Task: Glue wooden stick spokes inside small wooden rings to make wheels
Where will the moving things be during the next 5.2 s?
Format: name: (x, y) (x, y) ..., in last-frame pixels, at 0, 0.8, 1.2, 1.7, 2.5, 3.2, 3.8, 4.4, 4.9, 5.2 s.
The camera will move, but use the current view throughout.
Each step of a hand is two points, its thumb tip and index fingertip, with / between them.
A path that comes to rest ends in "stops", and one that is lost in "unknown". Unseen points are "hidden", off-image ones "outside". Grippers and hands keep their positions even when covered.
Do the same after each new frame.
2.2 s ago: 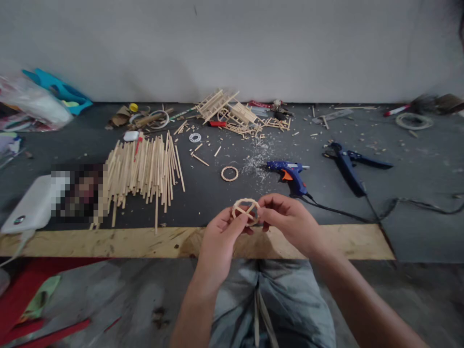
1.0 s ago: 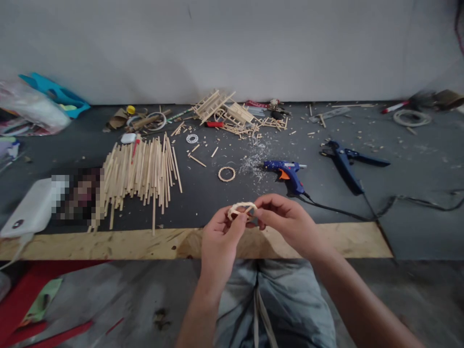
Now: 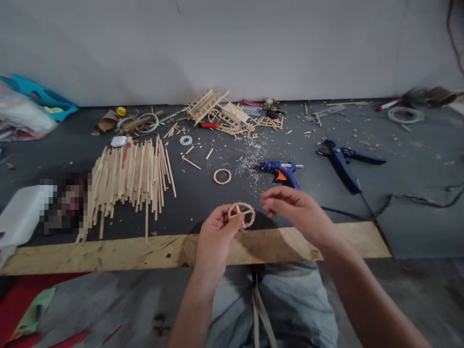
wooden wheel with cross spokes: (241, 215) (227, 204) (226, 204) (225, 204) (227, 205) (221, 205) (235, 209) (236, 212) (237, 206) (236, 207)
blue hot glue gun: (282, 171) (287, 171) (282, 200) (275, 209) (274, 209) (278, 210) (273, 191) (266, 196) stops
left hand: (243, 214)/(241, 209) (227, 208)/(220, 200) (227, 204)/(219, 196) (227, 204)/(220, 197) (227, 205)/(219, 198) (221, 204)/(210, 196) (227, 205)/(234, 205) (226, 206)/(240, 210) (237, 210)/(236, 213) (238, 209)/(237, 213)
right hand: (268, 200)/(263, 198) (285, 180)/(287, 179) (270, 211)/(268, 212) (265, 220)/(273, 234) (264, 221)/(274, 232) (267, 222)/(280, 235) (252, 202)/(254, 199) (246, 208)/(249, 207) (246, 207)/(250, 208) (244, 211)/(248, 212)

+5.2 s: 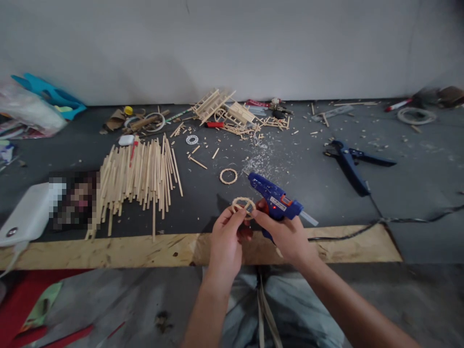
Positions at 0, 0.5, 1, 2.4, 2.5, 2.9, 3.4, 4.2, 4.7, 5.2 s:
wooden wheel with cross spokes: (244, 207) (243, 208) (245, 205) (232, 199) (232, 199) (231, 199) (233, 201) (241, 205) stops
blue hot glue gun: (276, 199) (276, 199) (280, 196) (284, 222) (284, 222) (285, 222) (290, 211) (301, 217) (290, 223) (292, 223)
left hand: (247, 209)/(246, 213) (246, 209)/(245, 213) (247, 211)/(244, 209) (233, 207)/(231, 206) (233, 207)/(231, 206) (232, 207)/(229, 206) (233, 208)/(224, 210) (233, 207)/(233, 210) stops
right hand: (253, 211)/(256, 212) (253, 211)/(256, 211) (256, 207)/(259, 208) (264, 231)/(271, 244) (264, 231)/(271, 242) (266, 230)/(271, 241) (269, 221)/(270, 219) (280, 226)/(282, 236) (273, 233)/(284, 249) (276, 233)/(285, 246)

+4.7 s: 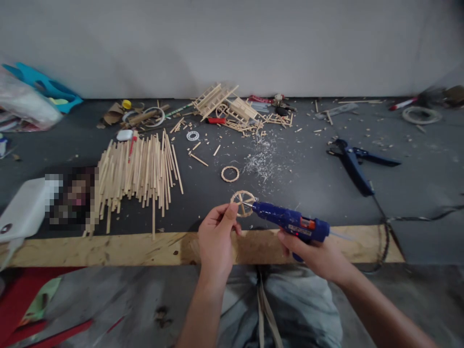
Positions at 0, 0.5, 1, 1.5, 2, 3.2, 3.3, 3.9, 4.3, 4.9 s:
wooden wheel with cross spokes: (243, 203) (244, 203) (240, 199) (226, 196) (214, 185) (240, 141) stops
blue hot glue gun: (294, 222) (295, 223) (300, 218) (329, 150) (320, 158) (310, 157) stops
short wooden stick: (217, 150) (217, 150) (217, 150) (217, 150) (217, 150) hidden hidden (222, 149) (266, 181) (274, 187)
left hand: (235, 205)/(236, 209) (236, 205)/(236, 209) (232, 200)/(232, 206) (220, 199)/(221, 206) (209, 188)/(207, 187) (234, 144)/(238, 139) (226, 142)/(231, 136) (216, 151)/(219, 153) (257, 182)/(259, 185) (237, 176)/(225, 166)
right hand: (277, 233)/(287, 249) (280, 233)/(289, 247) (285, 228)/(294, 240) (323, 148)/(320, 160) (329, 153)/(320, 162) (266, 191)/(263, 196) (267, 190)/(264, 194) (270, 192)/(265, 195) (271, 189)/(267, 180) (274, 186)/(269, 189)

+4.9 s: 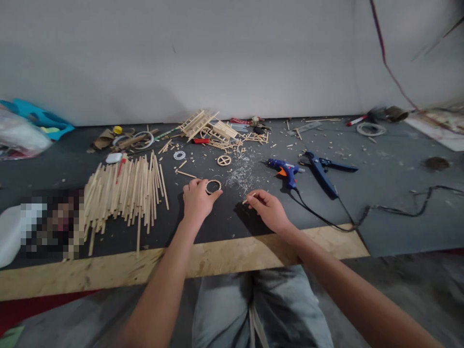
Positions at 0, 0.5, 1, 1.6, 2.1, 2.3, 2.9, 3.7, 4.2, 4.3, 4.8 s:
plain wooden ring: (213, 187) (216, 191) (229, 201) stops
short wooden stick: (249, 198) (250, 196) (231, 205) stops
left hand: (220, 191)/(208, 182) (223, 199)/(214, 183) (233, 209)/(229, 192) (232, 208)/(232, 192) (231, 207)/(232, 192) (228, 204)/(229, 193) stops
right hand: (249, 197)/(246, 200) (250, 194)/(249, 193) (238, 204)/(238, 204) (237, 203)/(236, 202) (238, 203)/(237, 202) (237, 205)/(235, 203) (241, 201)/(241, 203) (240, 204)/(239, 204) stops

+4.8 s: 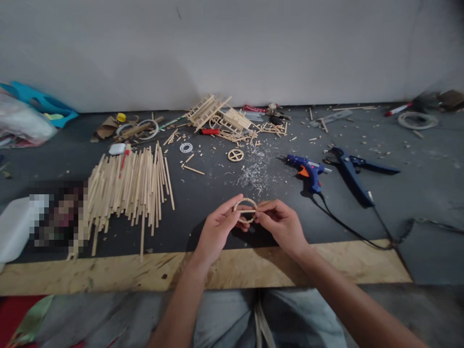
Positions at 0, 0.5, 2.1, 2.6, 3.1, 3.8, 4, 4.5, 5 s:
short wooden stick: (246, 211) (246, 212) (236, 222) (245, 229) (253, 228) (256, 221) (260, 223) (259, 224) hidden
dark blue cutting pliers: (351, 169) (351, 169) (351, 169) hidden hidden (290, 213) (289, 221) (289, 222) (284, 221)
left hand: (240, 212)/(242, 196) (239, 210)/(242, 196) (241, 225)/(242, 222) (249, 233)/(249, 230) (255, 233)/(256, 232) (259, 232)/(270, 228) (259, 233)/(270, 234) (256, 234)/(267, 248) (255, 227)/(264, 232)
right hand: (257, 214)/(259, 213) (256, 214)/(257, 214) (354, 164)/(368, 152) unknown

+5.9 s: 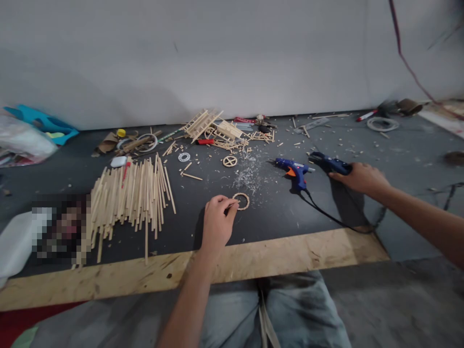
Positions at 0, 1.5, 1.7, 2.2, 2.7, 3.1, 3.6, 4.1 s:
left hand: (237, 204)/(238, 202) (241, 202)/(244, 199) (242, 202)/(243, 200) (243, 201)/(238, 189) (241, 196)/(238, 192) (244, 202)/(240, 195) stops
right hand: (329, 172)/(346, 171) (245, 204)/(242, 200) (245, 204)/(243, 202) (252, 202)/(250, 202) (251, 204)/(252, 200) (248, 205)/(247, 199) stops

